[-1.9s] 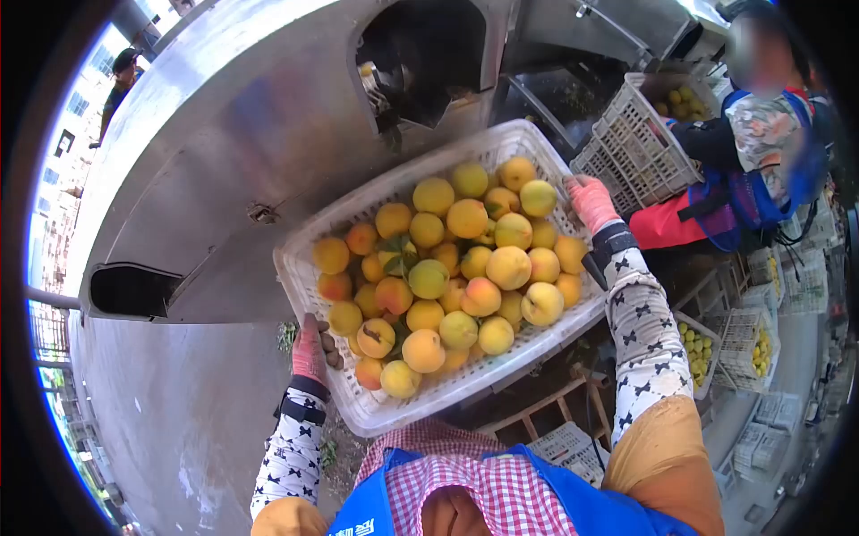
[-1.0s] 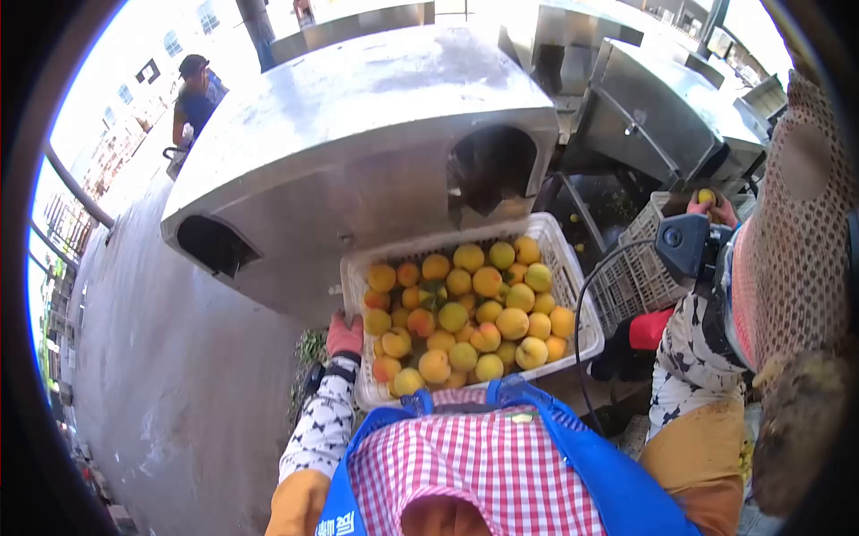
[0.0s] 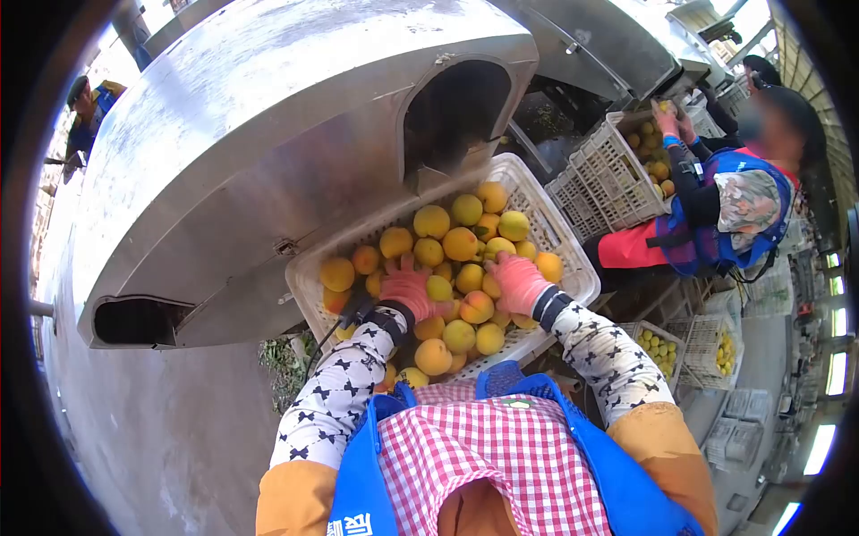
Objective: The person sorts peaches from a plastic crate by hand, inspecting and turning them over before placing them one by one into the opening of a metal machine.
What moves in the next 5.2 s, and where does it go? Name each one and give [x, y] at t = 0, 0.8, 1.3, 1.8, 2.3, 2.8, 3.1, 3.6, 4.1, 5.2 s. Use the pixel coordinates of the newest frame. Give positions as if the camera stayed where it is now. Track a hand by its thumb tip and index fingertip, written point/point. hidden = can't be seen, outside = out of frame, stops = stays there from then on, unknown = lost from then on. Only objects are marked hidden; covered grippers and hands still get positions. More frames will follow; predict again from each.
orange-yellow peach: [499, 279] [482, 189] [449, 157] [433, 130] hidden hidden hidden hidden hidden hidden
yellow-green peach with leaf: hidden [441, 261] [409, 268] [402, 254] [425, 216] [442, 152] hidden hidden hidden hidden
yellow peach: hidden [401, 243] [372, 256] [361, 245] [364, 227] [389, 228] [401, 221] [431, 125] hidden hidden
golden peach: hidden hidden hidden hidden hidden [458, 230] [458, 230] [458, 230] [456, 237] [443, 136]
blushed orange peach: hidden hidden hidden hidden hidden hidden hidden hidden [420, 289] [414, 228]
left hand: [448, 305]/[424, 267] [353, 237]/[425, 232] [330, 254]/[386, 240] [327, 243]/[379, 229] [322, 236]/[364, 204] [377, 232]/[394, 215] [374, 221]/[399, 205] [422, 310]/[407, 279] [426, 273]/[434, 265] [405, 209]/[415, 200]
right hand: [505, 298]/[491, 260] [474, 210]/[482, 160] [440, 173]/[466, 121] [422, 150]/[455, 106] [424, 247]/[430, 180] [424, 161]/[460, 123] [428, 182]/[449, 123] [426, 138]/[446, 106] [455, 246]/[461, 216] [430, 151]/[462, 119]

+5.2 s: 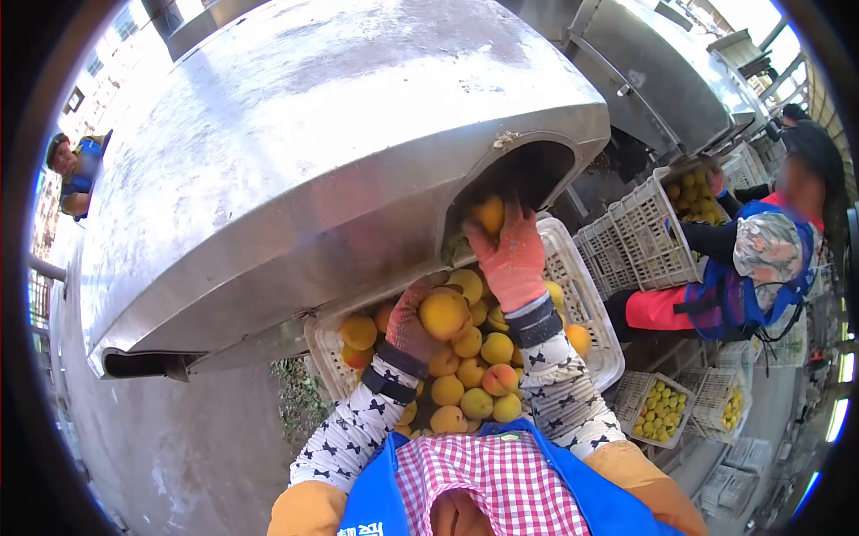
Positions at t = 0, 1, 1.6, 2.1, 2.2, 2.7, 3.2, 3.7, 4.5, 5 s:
blushed orange peach: [444, 312] [484, 224] hidden hidden hidden hidden hidden hidden hidden hidden
pale yellow peach: hidden hidden [502, 274] [522, 302] [524, 301] [529, 288] [484, 229] hidden hidden hidden
creased yellow peach: hidden hidden hidden hidden hidden [461, 281] [415, 310] [465, 289] hidden hidden
large orange peach: hidden hidden hidden hidden hidden [474, 346] [427, 363] [454, 356] [462, 299] [471, 190]
left hand: [436, 292]/[447, 279] [452, 305]/[451, 285] [459, 346]/[445, 302] [463, 340]/[440, 308] [464, 339]/[440, 310] [435, 293]/[485, 275] [402, 318]/[431, 309] [420, 269]/[482, 280] [421, 285]/[451, 271] [466, 320]/[460, 304]
right hand: [469, 224]/[508, 189] [467, 241]/[500, 191] [503, 293]/[495, 256] [552, 308]/[519, 275] [543, 318]/[519, 266] [541, 319]/[544, 230] [468, 238]/[505, 193] [464, 319]/[470, 248] [450, 334]/[482, 263] [461, 211]/[494, 169]

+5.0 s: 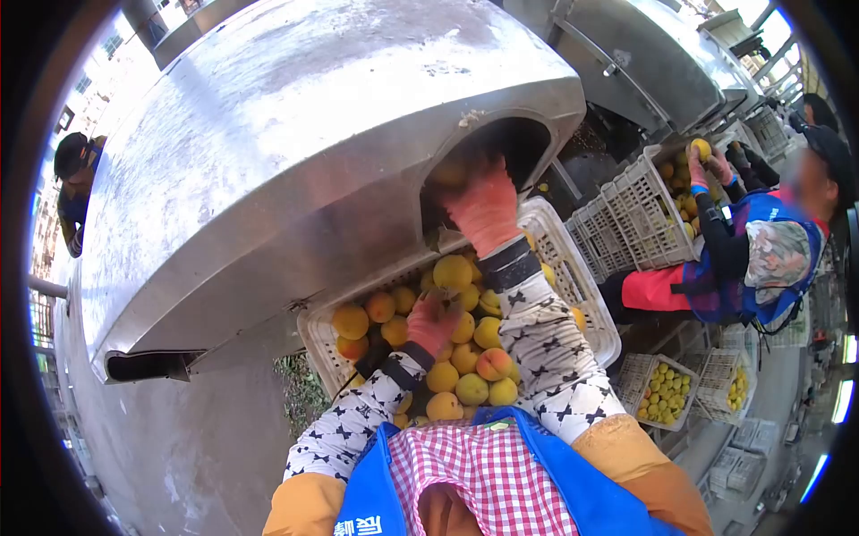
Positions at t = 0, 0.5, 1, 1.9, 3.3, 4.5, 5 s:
white plastic crate of peaches: [459, 324] [459, 324] [459, 324] [459, 324] [459, 324] [455, 333] [472, 348]
golden peach: hidden [514, 241] [486, 284] hidden hidden hidden hidden
small orange peach: hidden hidden [459, 324] [415, 323] [415, 301] hidden hidden
yellow-green peach: [452, 273] [452, 273] [452, 273] [453, 273] [453, 181] hidden hidden
left hand: [457, 305]/[450, 290] [471, 346]/[472, 311] [468, 306]/[476, 290] [403, 298]/[414, 294] [381, 281]/[404, 271] [341, 349]/[328, 330] [411, 394]/[403, 374]
right hand: [442, 195]/[473, 152] [508, 258]/[527, 240] [488, 311]/[493, 243] [459, 265]/[480, 241] [434, 203]/[486, 152] [506, 217]/[521, 173] [527, 321]/[517, 289]

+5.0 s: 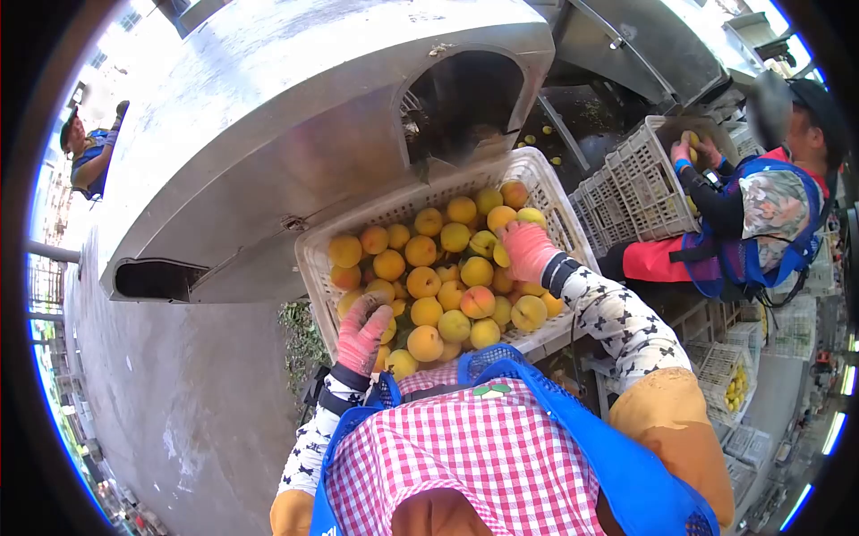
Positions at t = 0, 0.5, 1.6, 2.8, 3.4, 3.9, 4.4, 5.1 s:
pale yellow-green peach: [509, 252] [490, 248] hidden hidden hidden hidden hidden hidden
creased golden peach: hidden hidden [424, 343] [403, 307] [438, 229] [449, 130] hidden hidden
round golden peach: hidden hidden hidden hidden [408, 257] [410, 229] [426, 209] hidden
left hand: [384, 306]/[381, 291] [458, 250]/[471, 235] [323, 274]/[304, 263] [406, 296]/[417, 289] [428, 258]/[440, 212] [387, 201]/[407, 197] [403, 225]/[419, 191] [419, 326]/[438, 285]
right hand: [512, 261]/[504, 230] [486, 274]/[496, 204] [468, 314]/[479, 289] [441, 259]/[454, 232] [443, 267]/[468, 203] [444, 139]/[464, 110] [410, 232]/[444, 187] [452, 123]/[476, 96]

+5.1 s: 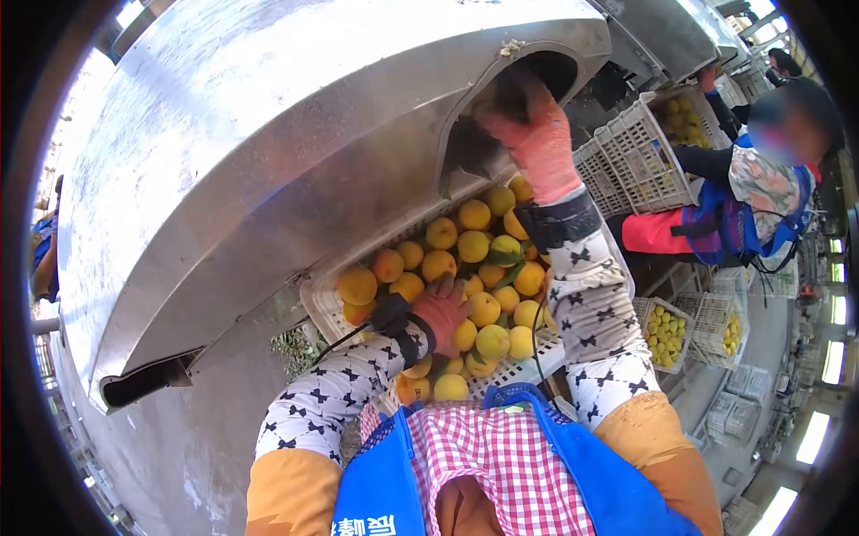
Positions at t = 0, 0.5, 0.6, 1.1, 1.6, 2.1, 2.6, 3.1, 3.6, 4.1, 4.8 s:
greenish yellow peach: [472, 247] [471, 247] [488, 236] [496, 159] hidden hidden hidden hidden hidden hidden hidden
pale yellow peach: hidden hidden hidden hidden [489, 339] [493, 273] [488, 150] hidden hidden hidden hidden
large orange peach: hidden hidden hidden hidden hidden [446, 311] [432, 275] [458, 264] [480, 141] hidden hidden
golden peach with leafy stem: hidden hidden hidden hidden hidden [416, 266] [387, 244] [406, 233] [425, 244] [441, 244] [492, 254]
left hand: [458, 352]/[467, 303] [456, 356]/[466, 317] [455, 357]/[467, 319] [454, 362]/[456, 322] [447, 371]/[452, 331] [368, 269]/[422, 247] [348, 252]/[395, 225] [361, 245]/[417, 214] [413, 264]/[427, 224] [431, 269]/[429, 218] [473, 209]/[494, 201]
right hand: [484, 130]/[510, 95] [473, 260]/[470, 228] [479, 255]/[490, 208] [473, 176]/[514, 123] [484, 345]/[499, 315] [512, 298]/[500, 237] [480, 158]/[508, 120] [457, 301]/[461, 217] [458, 161]/[517, 113] [469, 254]/[490, 180] [490, 293]/[485, 193]

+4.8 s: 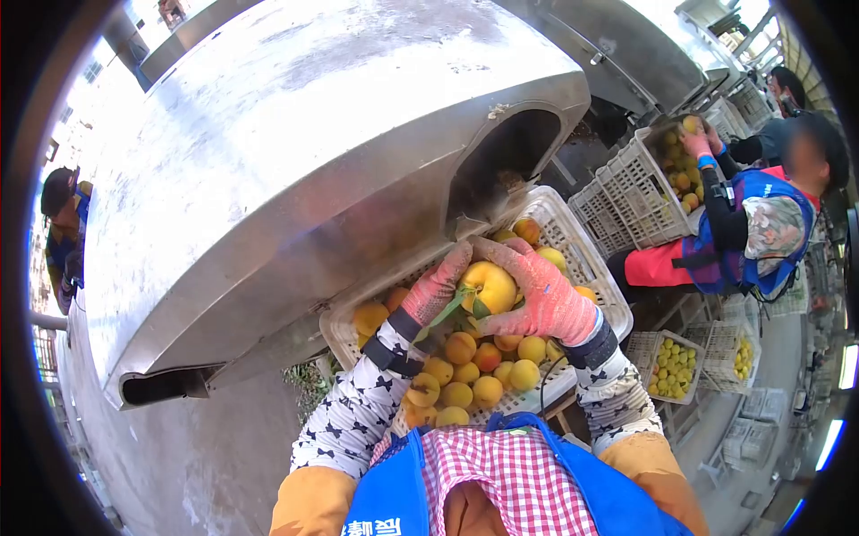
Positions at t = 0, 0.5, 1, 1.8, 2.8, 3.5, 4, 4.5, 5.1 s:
golden peach with leafy stem: [487, 288] [490, 188] hidden hidden hidden hidden hidden hidden hidden
large golden peach: hidden hidden hidden [445, 344] [455, 278] hidden hidden hidden hidden
creased greenish peach: [507, 289] [507, 289] [507, 289] [507, 289] [507, 289] [507, 289] [495, 285] [490, 300] hidden
left hand: [470, 250]/[490, 242] [437, 244]/[461, 245] [455, 318]/[445, 290] [437, 300]/[464, 296] [420, 266]/[451, 250] [391, 360]/[395, 322] [384, 347]/[384, 332] [464, 291]/[495, 282] [483, 384]/[489, 354]
right hand: [486, 322]/[482, 236] [475, 212]/[515, 161] [498, 226]/[506, 205] [462, 327]/[466, 267] [444, 312]/[472, 237] [497, 196]/[513, 166] [504, 301]/[494, 268] [490, 334]/[498, 264] [514, 193]/[520, 170]

